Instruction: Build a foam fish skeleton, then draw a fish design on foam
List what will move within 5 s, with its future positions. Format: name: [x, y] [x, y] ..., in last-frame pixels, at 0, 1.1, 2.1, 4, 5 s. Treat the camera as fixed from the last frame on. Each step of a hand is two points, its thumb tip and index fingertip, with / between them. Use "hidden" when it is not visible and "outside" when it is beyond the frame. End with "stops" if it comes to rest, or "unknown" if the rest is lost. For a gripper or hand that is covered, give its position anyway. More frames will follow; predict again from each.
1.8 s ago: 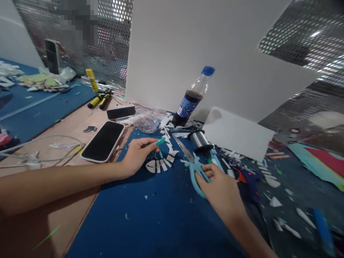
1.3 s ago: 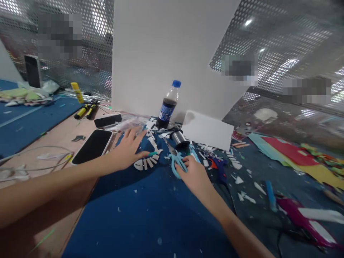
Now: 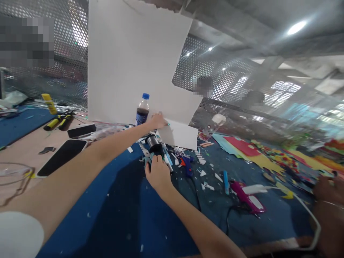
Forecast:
white rectangular foam sheet: hidden [104, 190] [101, 221] [125, 194] [125, 194]
white marker with blue ink: hidden hidden [167, 157] [193, 181] [129, 149]

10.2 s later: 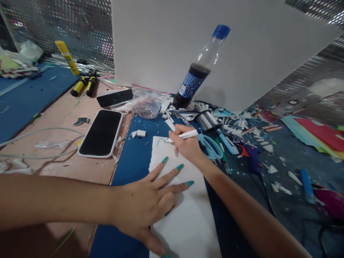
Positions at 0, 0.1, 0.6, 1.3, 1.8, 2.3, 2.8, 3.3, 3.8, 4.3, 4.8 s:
white marker with blue ink: [184, 135] [184, 136] [185, 136] [181, 137] [177, 139] [182, 138] [185, 138] [184, 132] stops
right hand: [169, 132]/[182, 140] [170, 132]/[182, 140] [170, 134]/[184, 141] [163, 132]/[178, 143] [159, 134]/[174, 145] [165, 136]/[179, 145] [170, 136]/[183, 144] [166, 126]/[179, 137] [163, 127]/[176, 139] [164, 127]/[177, 138] [166, 129]/[180, 138]

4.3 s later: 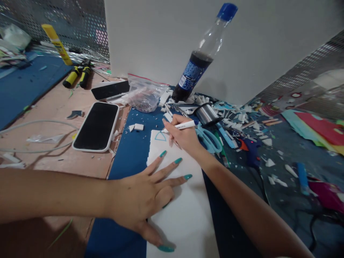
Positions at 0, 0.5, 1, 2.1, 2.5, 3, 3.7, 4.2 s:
right hand: [163, 120]/[176, 132] [165, 122]/[179, 132] [168, 125]/[182, 132] [158, 127]/[173, 137] [160, 128]/[176, 137] [158, 130]/[173, 137] [161, 125]/[176, 135] [162, 124]/[176, 134]

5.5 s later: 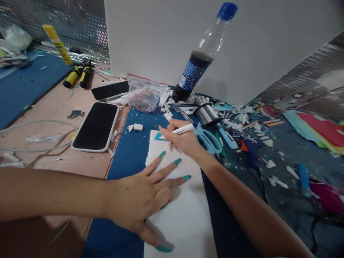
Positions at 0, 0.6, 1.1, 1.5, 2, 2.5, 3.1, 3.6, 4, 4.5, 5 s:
right hand: [161, 128]/[177, 136] [160, 129]/[175, 137] [162, 126]/[178, 135] [162, 125]/[177, 135] [166, 127]/[180, 133] [166, 128]/[180, 135] [162, 128]/[176, 136] [162, 124]/[176, 135] [158, 123]/[171, 136] stops

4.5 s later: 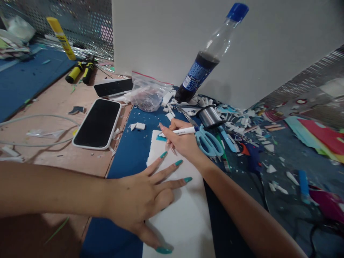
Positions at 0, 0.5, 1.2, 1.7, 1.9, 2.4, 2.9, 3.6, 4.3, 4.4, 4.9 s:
white marker with blue ink: [180, 132] [179, 133] [178, 133] [182, 131] [190, 128] [180, 132] [186, 130] [180, 133] stops
right hand: [159, 125]/[173, 138] [158, 127]/[172, 139] [156, 130]/[172, 140] [164, 123]/[177, 137] [171, 119]/[183, 133] [162, 124]/[175, 138] [167, 122]/[180, 136] [159, 129]/[174, 140] stops

